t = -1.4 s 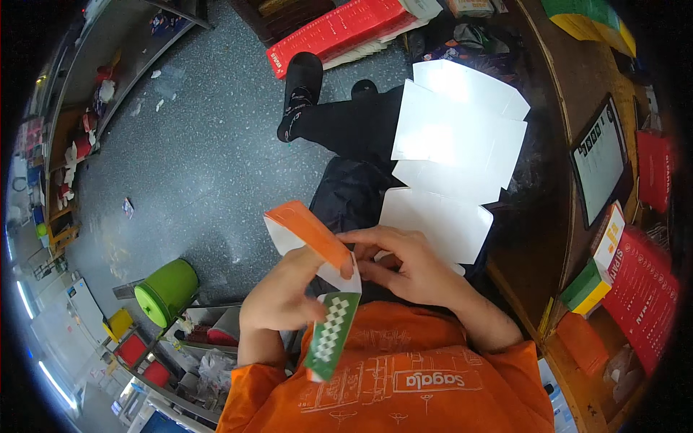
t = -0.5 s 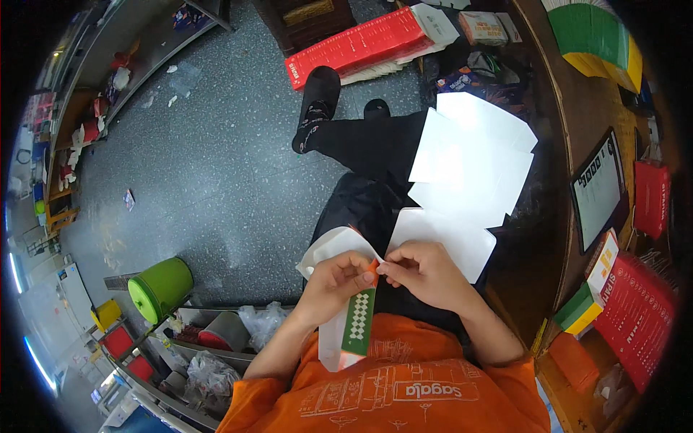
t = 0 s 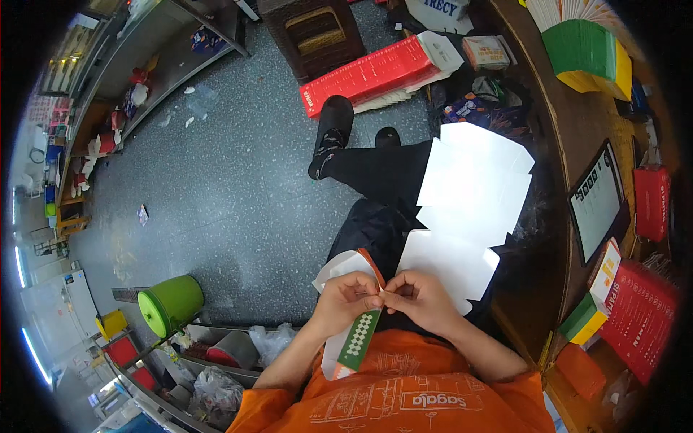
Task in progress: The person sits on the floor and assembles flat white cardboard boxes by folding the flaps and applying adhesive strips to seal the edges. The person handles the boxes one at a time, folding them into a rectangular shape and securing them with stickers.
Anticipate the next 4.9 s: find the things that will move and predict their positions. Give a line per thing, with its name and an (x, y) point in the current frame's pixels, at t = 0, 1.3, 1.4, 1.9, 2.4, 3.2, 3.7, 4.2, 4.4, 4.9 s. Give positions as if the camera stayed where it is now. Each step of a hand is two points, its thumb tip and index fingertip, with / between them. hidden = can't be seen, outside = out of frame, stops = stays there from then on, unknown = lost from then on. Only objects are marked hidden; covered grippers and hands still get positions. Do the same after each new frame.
green, yellow and orange printed cardboard box: (352, 310) (353, 260) (367, 256) (467, 225) (479, 252) (462, 262) (565, 168) (614, 66) (608, 63) (619, 66)
left hand: (380, 302)/(376, 296) (252, 243)/(287, 224) (302, 270)/(316, 241) (445, 281)/(425, 217) (462, 292)/(467, 224) (449, 284)/(460, 236) (475, 289)/(515, 164) unknown
right hand: (383, 298)/(381, 293) (360, 291)/(354, 281) (387, 265)/(382, 257) (478, 235)/(468, 214) (473, 249)/(472, 221) (465, 240)/(463, 214) (598, 170)/(596, 164) unknown

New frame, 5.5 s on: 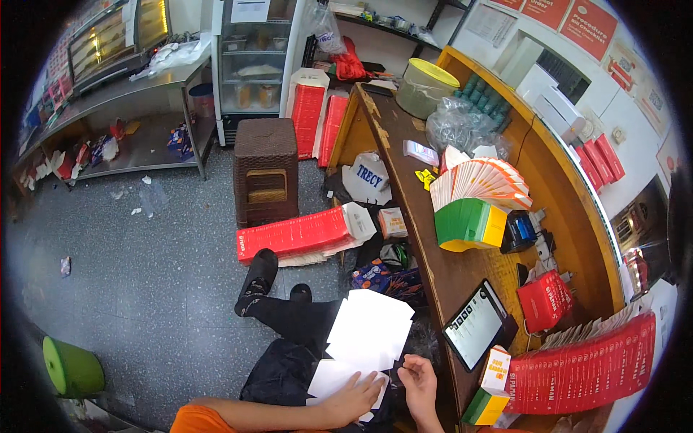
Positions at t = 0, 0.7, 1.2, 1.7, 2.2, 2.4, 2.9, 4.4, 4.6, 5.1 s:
green, yellow and orange printed cardboard box: (363, 346) (363, 346) (365, 347) (363, 343) (374, 349) (375, 348) (379, 348) (377, 347) (381, 341) (276, 323)
left hand: (357, 420)/(378, 388) (359, 413)/(378, 394) (362, 414)/(362, 410) (366, 408)/(363, 410) (366, 412)/(364, 410) (364, 411)/(364, 409) (361, 409)/(363, 407) (366, 407)/(373, 402) (366, 408)/(372, 404) (310, 387)/(314, 379)
right hand: (398, 373)/(408, 362) (391, 386)/(401, 374) (395, 398)/(395, 400) (381, 406)/(387, 412) (374, 414)/(377, 417) (374, 414)/(379, 416) (372, 416)/(371, 415) (373, 413)/(378, 414) (370, 415)/(374, 414) (315, 394)/(331, 388)

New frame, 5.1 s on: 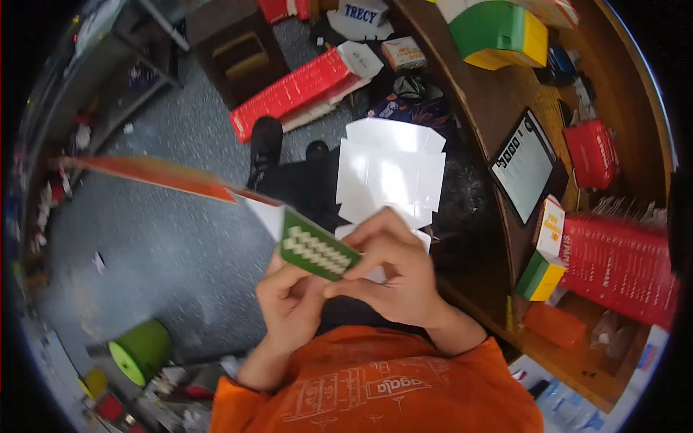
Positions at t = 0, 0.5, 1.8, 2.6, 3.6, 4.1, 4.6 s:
green, yellow and orange printed cardboard box: (247, 200) (242, 195) (268, 249) (264, 251) (299, 292) (258, 264) (325, 219)
left hand: (324, 276)/(327, 263) (283, 282)/(273, 259) (268, 261)/(261, 247) (286, 250)/(285, 241) (267, 248)/(278, 240) (181, 225)/(170, 209) (413, 427)/(433, 377)
right hand: (329, 288)/(348, 274) (296, 242)/(289, 241) (292, 254)/(291, 241) (300, 260)/(307, 248) (322, 243)/(293, 244) (324, 282)/(317, 257) (368, 246)/(363, 232)

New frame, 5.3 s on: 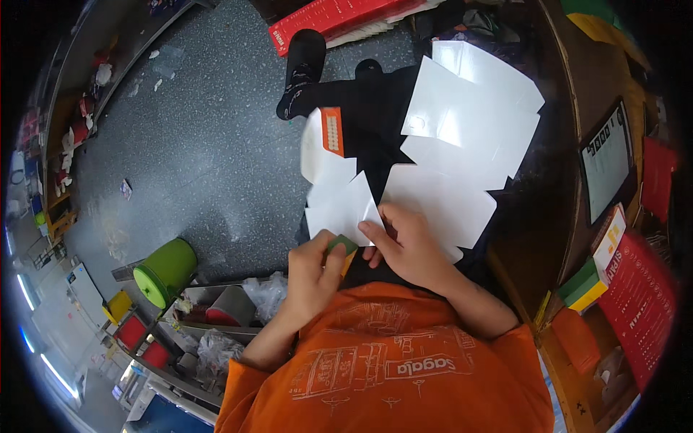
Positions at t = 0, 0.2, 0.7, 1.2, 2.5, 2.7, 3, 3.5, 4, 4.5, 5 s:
green, yellow and orange printed cardboard box: (338, 195) (310, 204) (316, 207) (310, 206) (251, 222) (248, 204) (271, 199) (279, 213) (286, 202) (281, 206) (279, 257)
left hand: (346, 248)/(341, 253) (353, 240)/(358, 250) (358, 249)/(361, 251) (347, 254)/(338, 250) (284, 216)/(259, 227) (320, 228)/(292, 218) (325, 227)/(306, 203) (340, 254)/(322, 228) (344, 247)/(360, 229) (236, 195)/(269, 172) (314, 227)/(300, 202)
right hand: (362, 227)/(373, 234) (365, 236)/(379, 236) (372, 246)/(377, 247) (353, 257)/(355, 253) (331, 227)/(329, 203) (338, 235)/(328, 201) (345, 229)/(346, 210) (337, 248)/(353, 240) (342, 232)/(366, 186) (360, 261)/(357, 266) (360, 220)/(361, 207)

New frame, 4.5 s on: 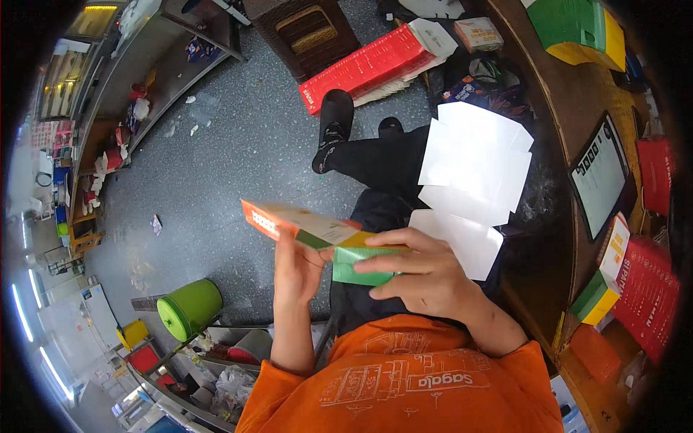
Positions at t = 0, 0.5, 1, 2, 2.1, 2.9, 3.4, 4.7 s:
green, yellow and orange printed cardboard box: (325, 238) (320, 281) (300, 267) (360, 272) (369, 296) (353, 299) (346, 297) (352, 313)
left hand: (287, 228)/(313, 213) (349, 261)/(338, 238) (360, 266)/(341, 236) (367, 287)/(385, 276) (376, 286)/(393, 278) (387, 308)/(385, 301) (365, 290)/(370, 290) (374, 292)/(369, 285)
right hand: (388, 282)/(385, 286) (388, 250)/(389, 239) (383, 259)/(386, 252) (394, 294)/(383, 247) (399, 286)/(388, 247) (386, 282)/(390, 282) (389, 264)/(399, 271) (381, 298)/(379, 292)

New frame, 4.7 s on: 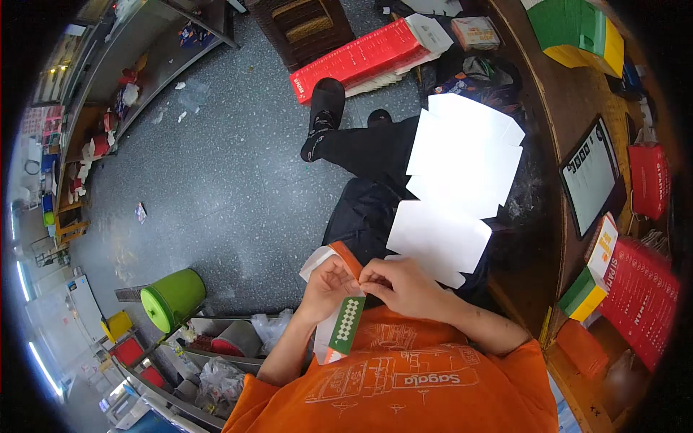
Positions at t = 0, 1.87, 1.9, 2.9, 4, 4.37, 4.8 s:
green, yellow and orange printed cardboard box: (338, 301) (604, 42) (604, 43) (611, 43) stops
left hand: (360, 281)/(355, 273) (445, 282)/(459, 259) (445, 282)/(459, 259) (450, 280)/(453, 271) (466, 265)/(462, 264) stops

